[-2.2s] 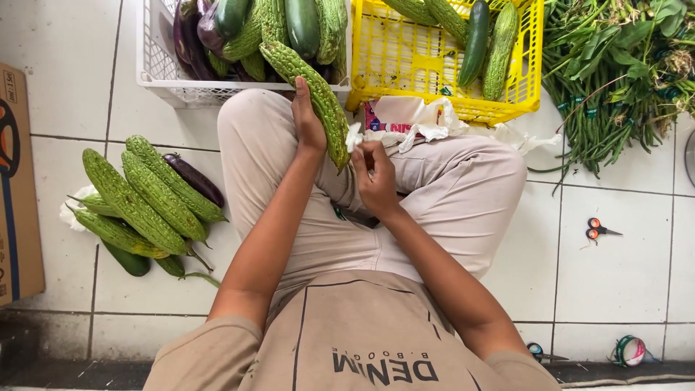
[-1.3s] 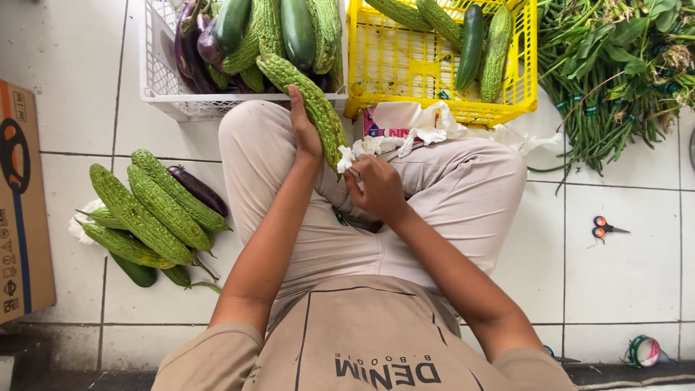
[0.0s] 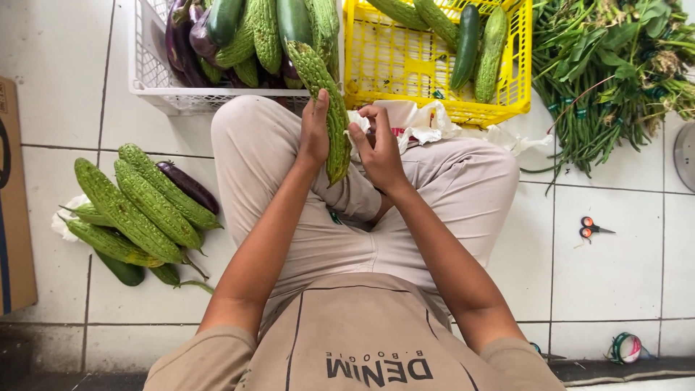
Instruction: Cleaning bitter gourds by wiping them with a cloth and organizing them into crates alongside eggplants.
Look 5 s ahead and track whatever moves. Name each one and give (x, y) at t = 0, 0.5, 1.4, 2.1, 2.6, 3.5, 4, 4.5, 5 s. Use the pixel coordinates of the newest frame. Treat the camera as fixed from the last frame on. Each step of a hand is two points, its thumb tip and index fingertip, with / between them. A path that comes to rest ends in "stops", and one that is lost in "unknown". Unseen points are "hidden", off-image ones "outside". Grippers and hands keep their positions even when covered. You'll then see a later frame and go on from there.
bumpy green bitter gourd: (331, 104) (329, 108) (354, 123) (349, 114) (362, 117) (384, 139) (379, 140) (383, 141) (380, 151)
crumpled white tissue: (359, 123) (369, 145) (402, 139) (392, 126) (397, 122) (410, 115) (408, 129) (404, 142) (422, 115)
left hand: (323, 93)/(322, 83) (325, 98)/(339, 97) (382, 131)/(362, 114) (373, 115)/(345, 95) (359, 118)/(357, 97) (381, 139)/(386, 111) (387, 141)/(382, 114) (404, 142)/(385, 114) (379, 148)/(386, 125)
right hand: (353, 122)/(360, 118) (384, 142)/(389, 136) (408, 137)/(433, 116) (366, 159)/(367, 132) (408, 132)/(410, 118) (424, 95)/(420, 97) (405, 125)/(420, 116) (421, 121)/(410, 133) (423, 93)/(429, 104)

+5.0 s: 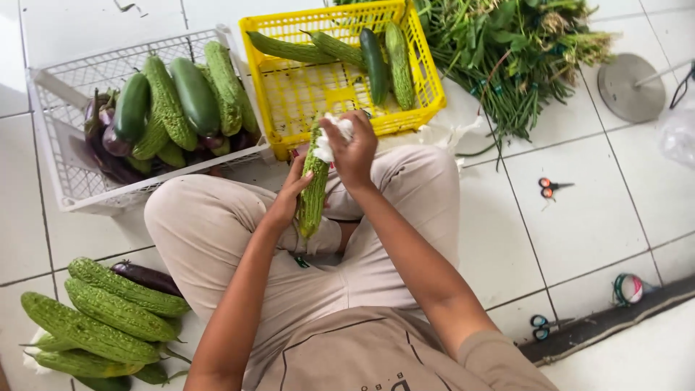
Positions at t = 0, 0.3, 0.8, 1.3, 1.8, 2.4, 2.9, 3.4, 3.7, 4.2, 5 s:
bumpy green bitter gourd: (315, 179) (314, 172) (322, 186) (320, 185) (329, 178) (301, 174) (299, 163) (300, 160) (303, 160) (301, 155) (298, 154)
crumpled white tissue: (330, 138) (325, 154) (344, 152) (339, 147) (367, 137) (298, 152) (333, 124) (310, 154) (330, 118) (302, 114) (313, 122)
left hand: (311, 177)/(314, 154) (309, 168)/(311, 148) (325, 168)/(322, 151) (324, 163)/(320, 152) (327, 166)/(329, 151) (303, 154)/(289, 139) (298, 152)/(299, 147) (296, 152)/(289, 139) (303, 156)/(291, 138) (299, 156)/(286, 140) (288, 154)/(283, 137)
right hand: (322, 119)/(333, 126) (316, 140)/(333, 143) (335, 128)/(345, 122) (359, 126)/(368, 127) (362, 130)/(369, 118) (315, 180)/(313, 151) (338, 131)/(351, 104) (308, 152)/(312, 138) (330, 118)/(342, 112) (298, 110)/(309, 112) (307, 120)/(318, 125)

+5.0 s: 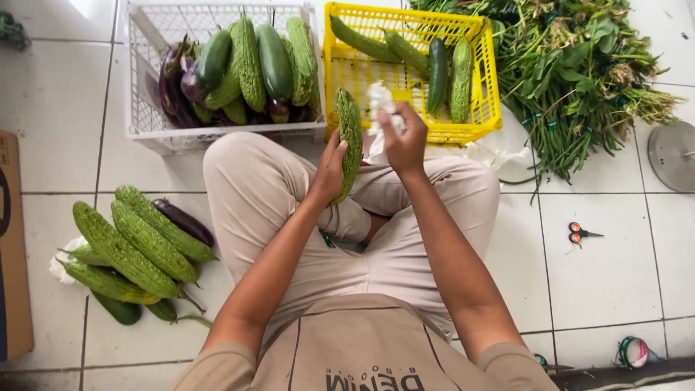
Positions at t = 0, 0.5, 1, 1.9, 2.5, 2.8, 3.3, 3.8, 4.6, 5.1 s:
bumpy green bitter gourd: (351, 143) (347, 152) (341, 149) (346, 142) (350, 142) (352, 153) (348, 163) (346, 154) (337, 135) (341, 137)
crumpled white tissue: (381, 115) (355, 122) (351, 136) (352, 176) (360, 181) (394, 165) (377, 121) (357, 128) (343, 182) (347, 182)
left hand: (343, 141)/(339, 124) (342, 140)/(338, 124) (339, 133)/(339, 122) (338, 132)/(343, 122) (348, 135)/(342, 125) (359, 149)/(354, 135) (344, 147)/(351, 151) (337, 131)/(331, 129) (322, 121)/(319, 121) (338, 126)/(335, 122)
right hand: (378, 112)/(384, 119) (347, 120)/(361, 122) (351, 141)/(357, 145) (356, 188)/(365, 195) (375, 181)/(391, 193) (412, 147)/(412, 161) (374, 107)/(377, 99) (356, 130)/(360, 122) (345, 184)/(347, 179) (348, 184)/(352, 182)

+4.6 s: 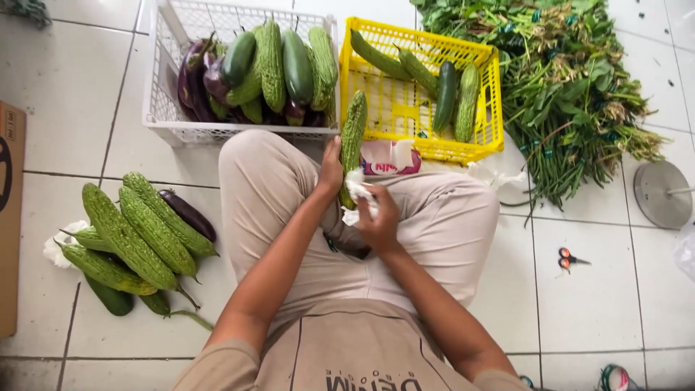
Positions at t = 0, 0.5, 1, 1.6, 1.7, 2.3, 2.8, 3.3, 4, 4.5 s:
bumpy green bitter gourd: (351, 147) (356, 149) (348, 152) (355, 158) (354, 160) (357, 170) (365, 175) (368, 177) (374, 181) (374, 170)
crumpled white tissue: (357, 192) (360, 193) (353, 202) (367, 164) (361, 161) (393, 122) (402, 144) (410, 153) stops
left hand: (340, 132)/(334, 132) (354, 138)/(350, 134) (345, 137)/(347, 137) (337, 151)/(351, 149) (338, 152)/(351, 147) (355, 160)/(361, 149) (366, 154)/(354, 182) (375, 160)/(361, 185) (387, 191)/(387, 169) (377, 177)/(367, 149)
right hand: (359, 195)/(361, 190) (361, 195)/(365, 193) (356, 201)/(362, 198) (364, 171)/(372, 166) (361, 166)/(368, 161) (395, 133)/(398, 131) (402, 138)/(403, 144) (418, 154)/(418, 151) (419, 155)/(419, 159) (418, 153)/(415, 158)

